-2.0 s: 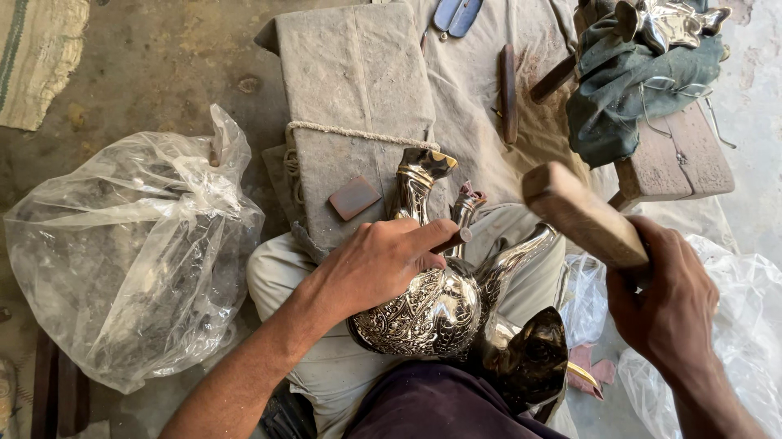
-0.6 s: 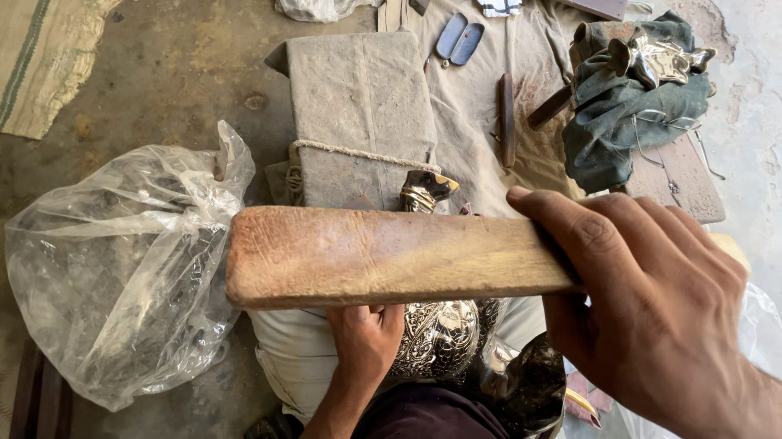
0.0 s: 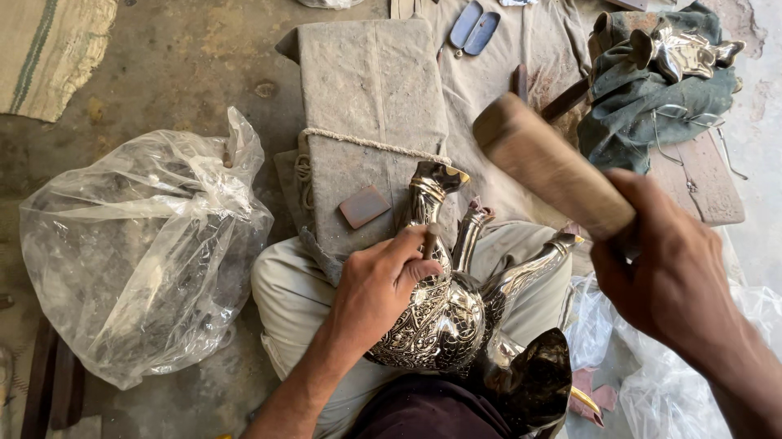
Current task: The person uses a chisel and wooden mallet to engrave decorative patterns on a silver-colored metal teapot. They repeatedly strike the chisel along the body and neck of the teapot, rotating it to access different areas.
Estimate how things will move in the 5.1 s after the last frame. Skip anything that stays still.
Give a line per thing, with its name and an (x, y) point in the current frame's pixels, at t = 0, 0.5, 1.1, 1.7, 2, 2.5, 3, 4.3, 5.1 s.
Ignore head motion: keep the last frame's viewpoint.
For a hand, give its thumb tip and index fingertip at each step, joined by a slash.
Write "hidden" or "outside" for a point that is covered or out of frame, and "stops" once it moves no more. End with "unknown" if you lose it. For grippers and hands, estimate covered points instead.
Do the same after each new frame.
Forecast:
light wooden mallet bar: (566, 177) (579, 273) (597, 243) (440, 265) (500, 242) (448, 244) (552, 199) (562, 263) (502, 182)
small engraving chisel: (430, 240) (473, 265) (370, 271) hidden hidden hidden (425, 256) (473, 264) (363, 252)
left hand: (436, 262)/(433, 228) (440, 263)/(469, 249) (398, 274)/(382, 272) (403, 288)/(386, 282) (405, 287)/(391, 280) (412, 288)/(398, 279) (435, 275)/(425, 247) (446, 259)/(464, 255) (390, 261)/(372, 266)
right hand: (601, 234)/(595, 190) (588, 283)/(608, 266) (593, 270)/(614, 253) (491, 220)/(492, 193) (480, 236)/(464, 209) (496, 216)/(497, 189) (582, 225)/(587, 198) (571, 267)/(585, 245) (563, 227)/(556, 157)

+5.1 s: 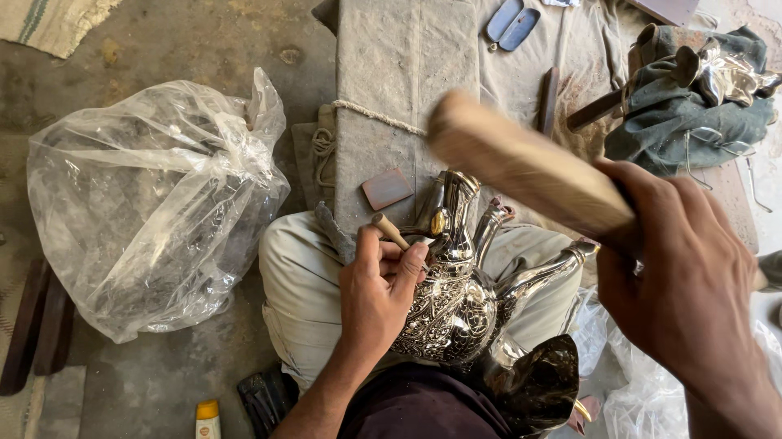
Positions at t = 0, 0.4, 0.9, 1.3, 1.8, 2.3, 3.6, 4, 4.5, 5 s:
light wooden mallet bar: (556, 183) (538, 166) (567, 188) (622, 248) (598, 260) (632, 251) (566, 201) (565, 188) (598, 241) (566, 243)
small engraving chisel: (393, 234) (401, 232) (447, 237) (479, 252) (434, 261) hidden (423, 274) (425, 275) hidden hidden
left hand: (421, 247)/(400, 250) (427, 249)/(407, 248) (454, 260)/(448, 232) (452, 258)/(480, 246) (454, 272)/(441, 240) (440, 280)/(429, 262) (444, 279)/(436, 262) (447, 279)/(436, 267) (442, 278)/(433, 262) (440, 276)/(429, 255)
right hand: (611, 238)/(621, 165) (536, 158)/(529, 143) (606, 244)/(600, 211) (620, 292)/(638, 255) (620, 269)/(627, 245) (622, 236)/(631, 217) (580, 240)/(585, 215) (584, 237)/(584, 223) (594, 236)/(593, 218) (600, 239)/(605, 221)

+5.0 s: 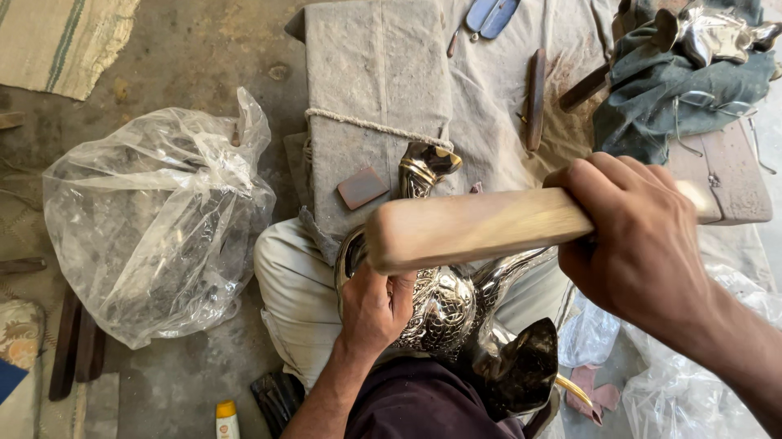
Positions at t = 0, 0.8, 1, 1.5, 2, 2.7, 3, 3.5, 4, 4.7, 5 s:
light wooden mallet bar: (525, 219) (426, 291) (583, 214) (596, 237) (575, 266) (570, 266) (600, 260) (624, 259) (583, 266) (643, 270) (662, 298)
small engraving chisel: hidden hidden (365, 274) (432, 238) (479, 253) (473, 253) (477, 253) (477, 252) (477, 254) (475, 259) (476, 273)
left hand: (411, 266)/(401, 247) (406, 278)/(395, 281) (396, 270)/(384, 270) (444, 262)/(440, 226) (464, 267)/(474, 241) (461, 273)/(462, 246) (462, 273)/(464, 245) (460, 273)/(464, 244) (459, 273)/(468, 247) (454, 275)/(462, 253) (439, 264)/(467, 264)
right hand: (560, 212)/(561, 192) (500, 231)/(480, 201) (532, 208)/(553, 199) (567, 280)/(600, 268) (587, 281)/(602, 267) (576, 271)/(586, 259) (571, 281)/(581, 271) (573, 282)/(587, 274) (565, 282)/(578, 281) (565, 284)/(580, 284) (561, 284)/(577, 277)

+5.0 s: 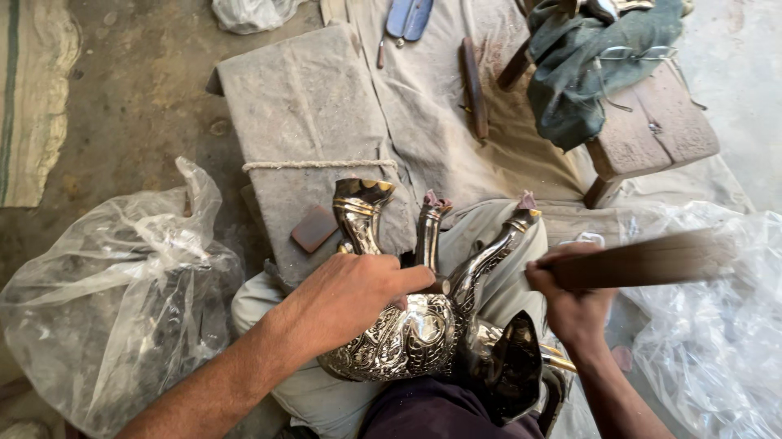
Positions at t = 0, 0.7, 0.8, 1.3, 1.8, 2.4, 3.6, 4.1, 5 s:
light wooden mallet bar: (635, 262) (556, 259) (554, 261) (551, 244) (509, 241) (460, 257) (568, 246) (490, 239) (489, 221)
small engraving chisel: (434, 288) (392, 240) (396, 239) (421, 253) (412, 257) hidden (345, 256) (352, 302) (377, 274)
left hand: (394, 288)/(423, 280) (399, 262)/(392, 224) (404, 263)/(396, 226) (416, 281)/(420, 241) (400, 274)/(409, 244) (366, 304)/(354, 291) (382, 265)/(372, 245) (374, 295)/(357, 292) (389, 291)/(375, 269)
right hand: (535, 268)/(548, 259) (557, 299)/(572, 276) (557, 298)/(573, 274) (554, 279)/(575, 251) (540, 257)/(541, 238) (540, 252)/(531, 195) (550, 285)/(569, 270) (523, 249)/(520, 217) (517, 229)/(526, 221)

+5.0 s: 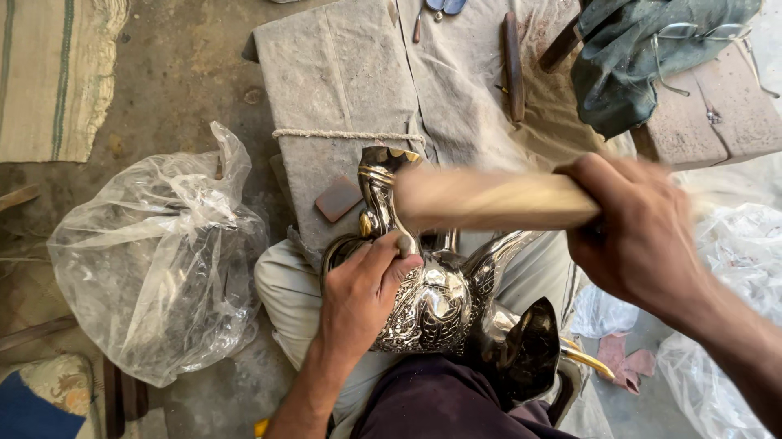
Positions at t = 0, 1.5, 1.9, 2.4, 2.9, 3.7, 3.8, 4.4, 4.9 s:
light wooden mallet bar: (525, 200) (568, 201) (544, 204) (590, 211) (551, 191) (588, 205) (543, 200) outside (767, 195)
small engraving chisel: (404, 246) (391, 255) (394, 266) (395, 265) (395, 264) (390, 261) (390, 260) (352, 260) (323, 299)
crumpled whitish plastic bag: (733, 311) (733, 311) (733, 311) (733, 311) (733, 311) (733, 311) (733, 311) (733, 311) outside
left hand: (416, 264)/(403, 241) (415, 255)/(395, 234) (414, 262)/(398, 252) (410, 260)/(398, 247) (411, 266)/(401, 253) (408, 263)/(391, 243) (409, 262)/(393, 243) (381, 250)/(367, 250) (334, 274)/(356, 275)
right hand: (555, 211)/(566, 202) (563, 238)/(576, 201) (566, 235)/(565, 204) (565, 216)/(558, 186) (541, 192)/(543, 177) (546, 191)/(551, 177) (554, 200)/(562, 180) (725, 150)/outside (742, 250)/(765, 202)

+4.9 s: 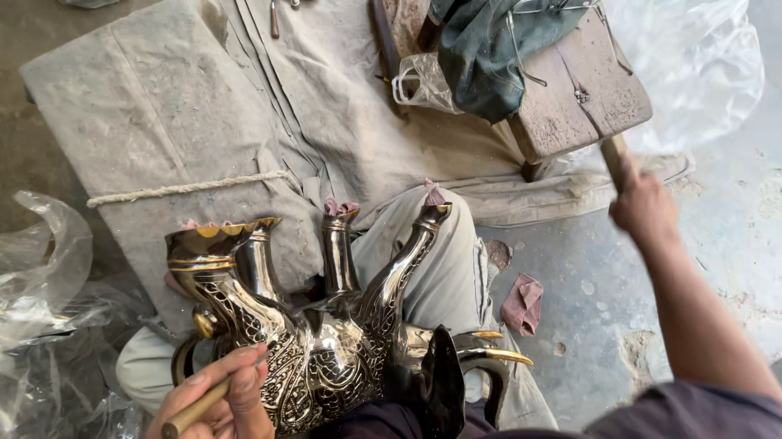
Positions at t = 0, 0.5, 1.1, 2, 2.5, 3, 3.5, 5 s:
light wooden mallet bar: (617, 159) (576, 358) (561, 384) (552, 390) stops
small engraving chisel: (205, 402) (215, 391) (233, 399) outside outside outside hidden outside
crumpled whitish plastic bag: (684, 73) (657, 286) (597, 310) stops
left hand: (211, 368)/(244, 353) (206, 359)/(250, 351) (272, 363)/(238, 359) outside outside outside (183, 416)/(168, 427) outside
right hand: (618, 197)/(627, 146) (545, 384)/(586, 370) (579, 336)/(609, 335) (542, 370)/(566, 373) (502, 377)/(516, 384) (552, 316)/(558, 302) (473, 254)/(468, 230) (574, 259)/(596, 246)

